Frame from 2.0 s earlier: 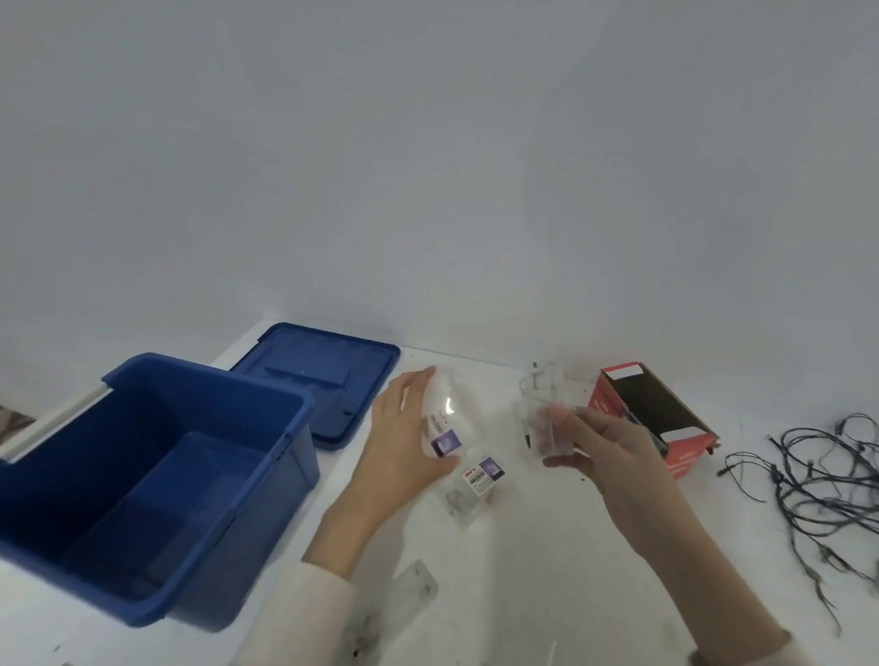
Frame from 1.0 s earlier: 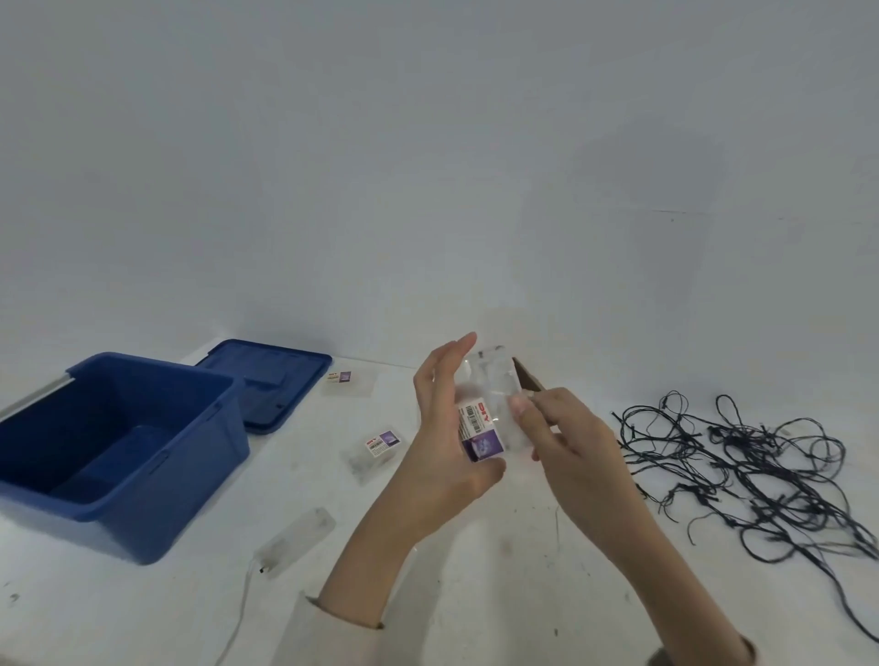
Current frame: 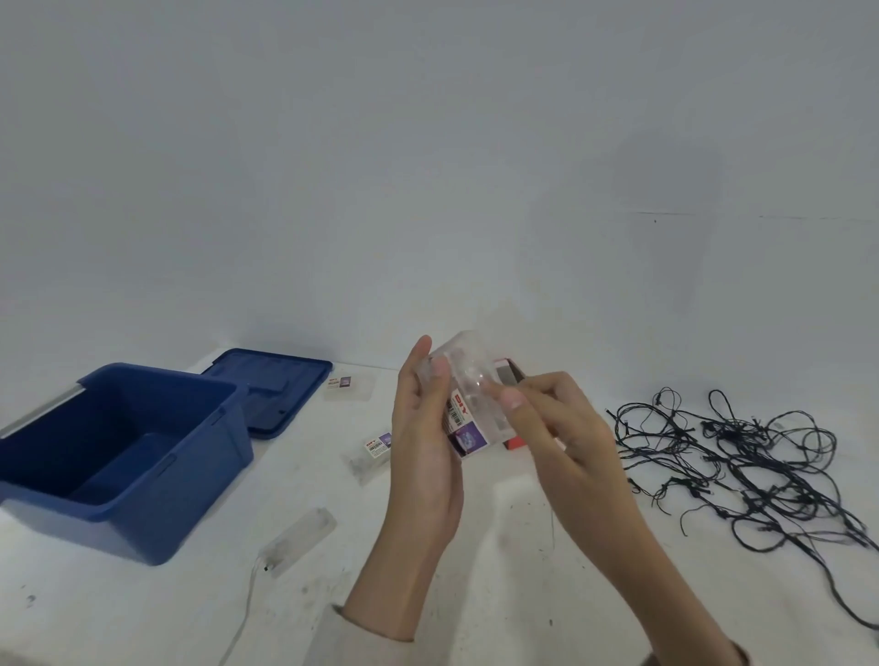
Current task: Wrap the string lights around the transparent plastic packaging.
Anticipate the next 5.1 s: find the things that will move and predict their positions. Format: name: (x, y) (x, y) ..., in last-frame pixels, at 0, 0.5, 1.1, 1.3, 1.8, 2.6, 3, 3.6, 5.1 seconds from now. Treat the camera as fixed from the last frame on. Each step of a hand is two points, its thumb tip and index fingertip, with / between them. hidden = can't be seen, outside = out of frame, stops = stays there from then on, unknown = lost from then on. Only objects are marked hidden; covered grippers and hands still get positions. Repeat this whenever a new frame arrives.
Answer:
clear plastic package with purple label: (467, 395) (476, 392) (470, 384) (467, 383) (477, 387) (472, 397) (427, 393) (344, 416) (337, 436)
string lights with clear battery case: (479, 386) (484, 383) (473, 376) (471, 376) (473, 381) (460, 397) (416, 394) hidden hidden
left hand: (447, 355)/(444, 326) (455, 353)/(444, 327) (456, 342)/(443, 315) (452, 345)/(442, 319) (458, 346)/(453, 339) (474, 432)/(458, 359) (433, 429)/(414, 362) (354, 432)/(335, 384) (425, 543)/(439, 535)
right hand: (503, 389)/(476, 381) (542, 378)/(529, 353) (529, 390)/(509, 361) (524, 394)/(497, 364) (465, 419)/(499, 312) (485, 425)/(507, 306) (436, 417)/(452, 307) (366, 443)/(370, 376) (446, 581)/(425, 553)

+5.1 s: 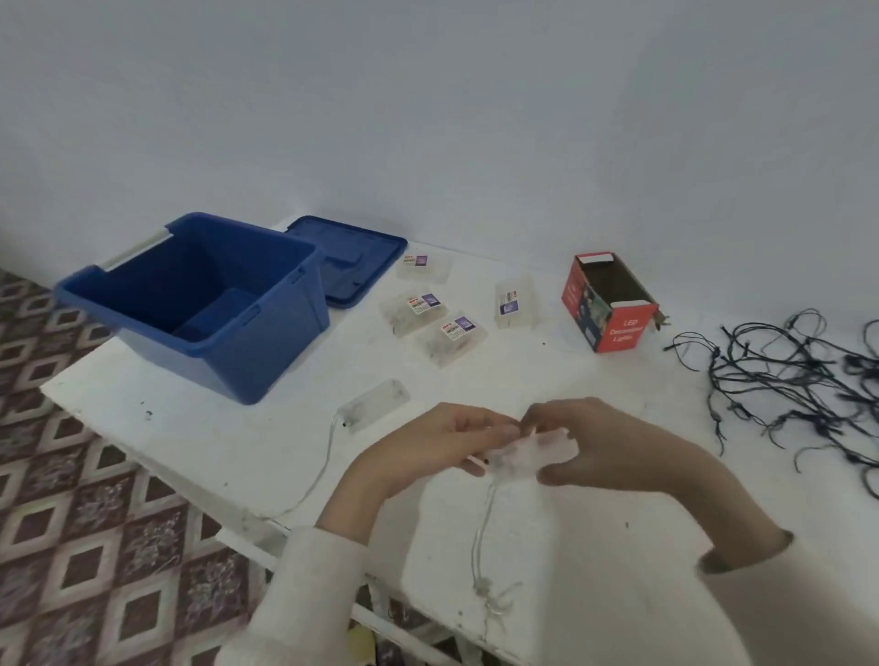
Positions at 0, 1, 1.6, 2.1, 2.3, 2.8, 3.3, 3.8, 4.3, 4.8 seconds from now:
string lights with clear battery case: (530, 455) outside (765, 305) (659, 314) (659, 322) (733, 344) (772, 327) (814, 233) (832, 245) outside
left hand: (517, 431)/(528, 425) (868, 281)/(848, 278) (714, 317)/(747, 329) (666, 473)/(618, 460) (692, 623)/(656, 587) (665, 543)/(648, 532) (693, 516)/(661, 502) (740, 381)/(761, 393) (844, 135)/(875, 136) (802, 198)/(844, 173)
right hand: (533, 470)/(512, 440) outside outside/(758, 300) (680, 328)/(673, 310) (684, 330)/(682, 318) (749, 355)/(754, 335) (791, 345)/(809, 322) (848, 248)/(859, 219) outside/(856, 197) outside

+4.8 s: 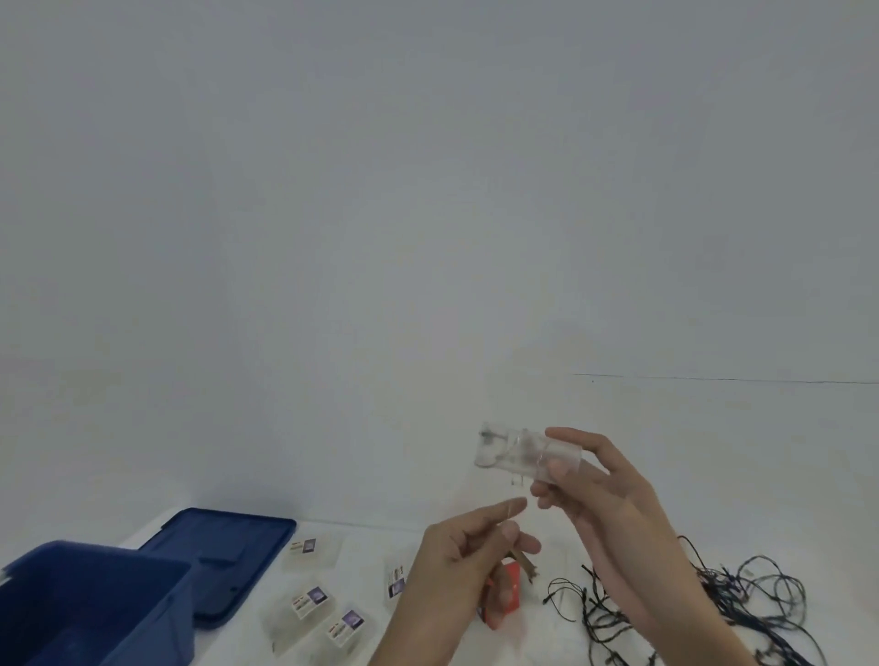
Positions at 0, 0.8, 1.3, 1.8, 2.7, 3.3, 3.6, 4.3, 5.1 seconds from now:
string lights with clear battery case: (527, 453) (521, 570) (524, 464) (497, 527) (389, 584) (390, 556) (372, 546) (420, 437) (393, 460)
left hand: (516, 524)/(533, 505) (513, 503)/(518, 510) (513, 522)/(522, 495) (496, 597)/(511, 596) (369, 624)/(392, 632) (360, 518)/(369, 531) (357, 523)/(368, 530) (381, 488)/(395, 462) (384, 487)/(394, 479)
right hand: (549, 472)/(540, 439) (546, 567)/(517, 541) (539, 480)/(541, 455) (500, 535)/(487, 519) (404, 594)/(402, 571) (412, 559)/(392, 543) (375, 549)/(370, 520) (429, 449)/(424, 432) (398, 466)/(404, 452)

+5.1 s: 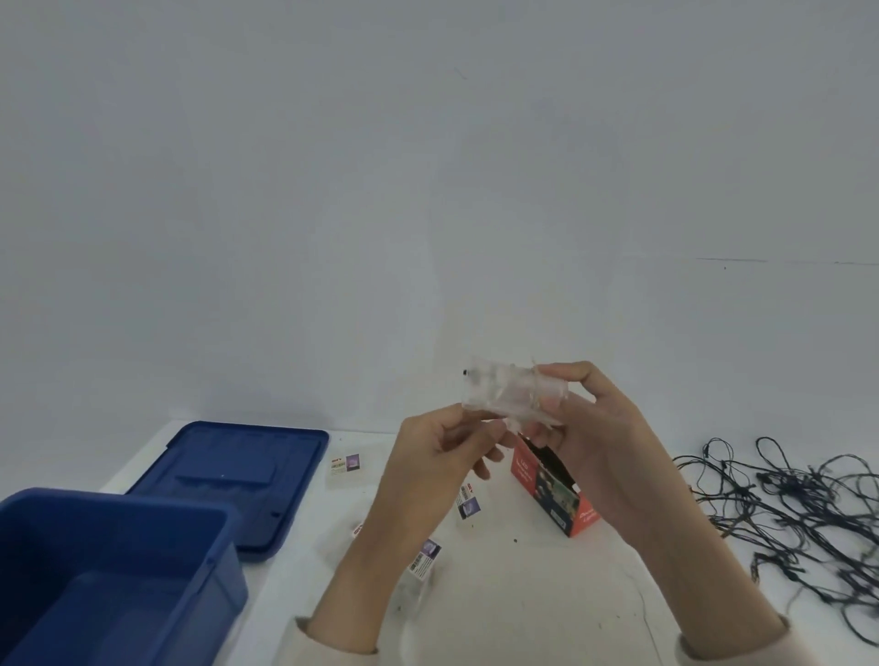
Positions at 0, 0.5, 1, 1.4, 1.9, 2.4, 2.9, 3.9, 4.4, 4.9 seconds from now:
string lights with clear battery case: (516, 391) (522, 393) (509, 483) (502, 450) (482, 433) (464, 444) (447, 470) (477, 418) (488, 408) (493, 391)
clear plastic package with purple label: (353, 467) (353, 467) (353, 467) (353, 467) (353, 467) (353, 467) (353, 467) (400, 451) (429, 395) (432, 403)
left hand: (497, 425)/(519, 418) (511, 434)/(502, 459) (509, 453)/(507, 458) (479, 440)/(498, 438) (487, 429)/(496, 427) (465, 434)/(484, 432) (386, 470)/(381, 462) (404, 473)/(407, 426) (456, 415)/(386, 359) (434, 410)/(413, 360)
right hand: (535, 403)/(538, 383) (532, 401)/(536, 381) (531, 479)/(513, 455) (538, 470)/(510, 438) (506, 448)/(494, 430) (477, 436)/(452, 439) (450, 464)/(440, 468) (484, 419)/(472, 414) (496, 415)/(482, 403) (499, 397)/(493, 387)

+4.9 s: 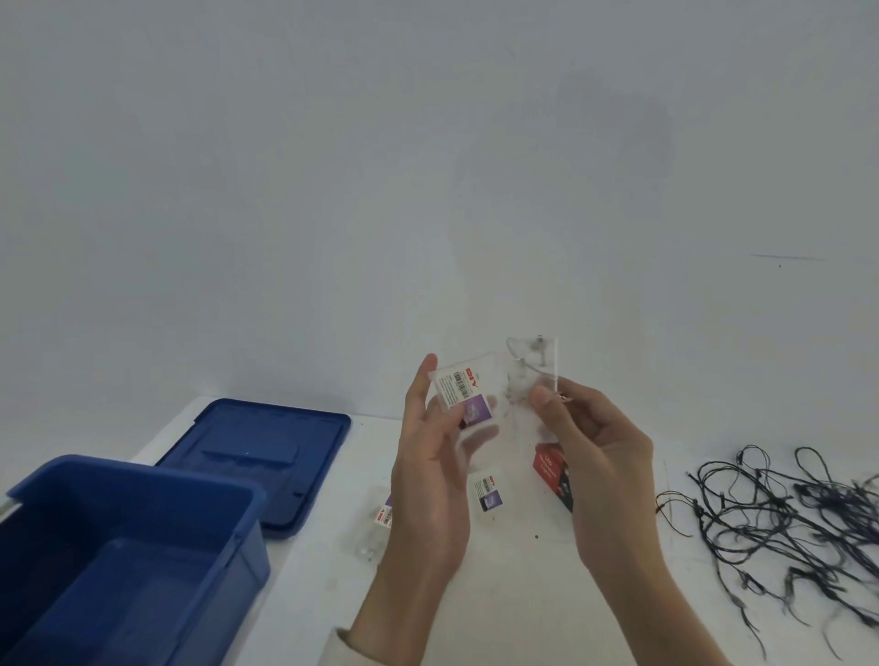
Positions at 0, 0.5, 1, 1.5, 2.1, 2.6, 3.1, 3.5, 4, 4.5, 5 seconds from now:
string lights with clear battery case: (532, 384) (506, 404) (508, 424) (509, 413) (507, 409) (495, 433) (495, 442) (497, 449) (495, 457) (485, 426) (479, 428)
clear plastic package with purple label: (467, 394) (455, 401) (459, 410) (454, 401) (468, 402) (468, 432) (478, 447) (478, 449) (481, 455) (471, 421) (470, 417)
left hand: (469, 401)/(448, 349) (455, 378)/(451, 346) (456, 389)/(456, 351) (434, 374)/(445, 350) (473, 373)/(476, 354) (474, 389)/(483, 385) (481, 396)/(493, 412) (495, 401)/(501, 408) (501, 406)/(502, 413) (476, 373)/(473, 358) (483, 378)/(477, 363)
right hand: (540, 392)/(531, 380) (503, 412)/(511, 409) (507, 429)/(516, 444) (512, 428)/(523, 436) (511, 406)/(515, 416) (507, 437)/(485, 406) (499, 450)/(490, 409) (504, 469)/(508, 450) (501, 481)/(527, 467) (499, 465)/(482, 498) (540, 433)/(535, 402)

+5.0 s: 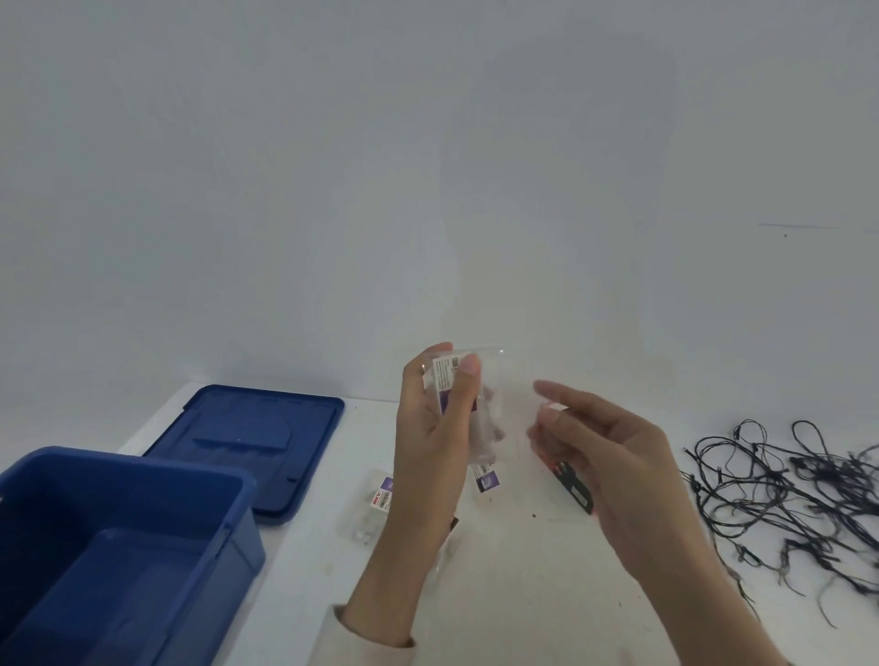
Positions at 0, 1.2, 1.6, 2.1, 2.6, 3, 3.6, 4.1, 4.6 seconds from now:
string lights with clear battery case: (475, 409) (512, 412) (509, 439) (497, 452) hidden hidden hidden hidden hidden
clear plastic package with purple label: (464, 400) (501, 407) (496, 437) (487, 453) (401, 429) (422, 447) (403, 471) stops
string lights with clear battery case: hidden hidden hidden hidden outside outside outside outside (548, 430)
left hand: (478, 357)/(472, 342) (507, 401)/(469, 350) (515, 474)/(505, 374) (506, 490)/(507, 408) (402, 450)/(396, 402) (422, 459)/(424, 420) (359, 558)/(368, 518) outside (530, 478)/(539, 420)
right hand: (539, 413)/(534, 381) (508, 452)/(539, 328) (519, 480)/(540, 341) (512, 482)/(511, 359) (481, 496)/(482, 421) (469, 495)/(461, 448) outside/(330, 615) outside (608, 495)/(549, 439)

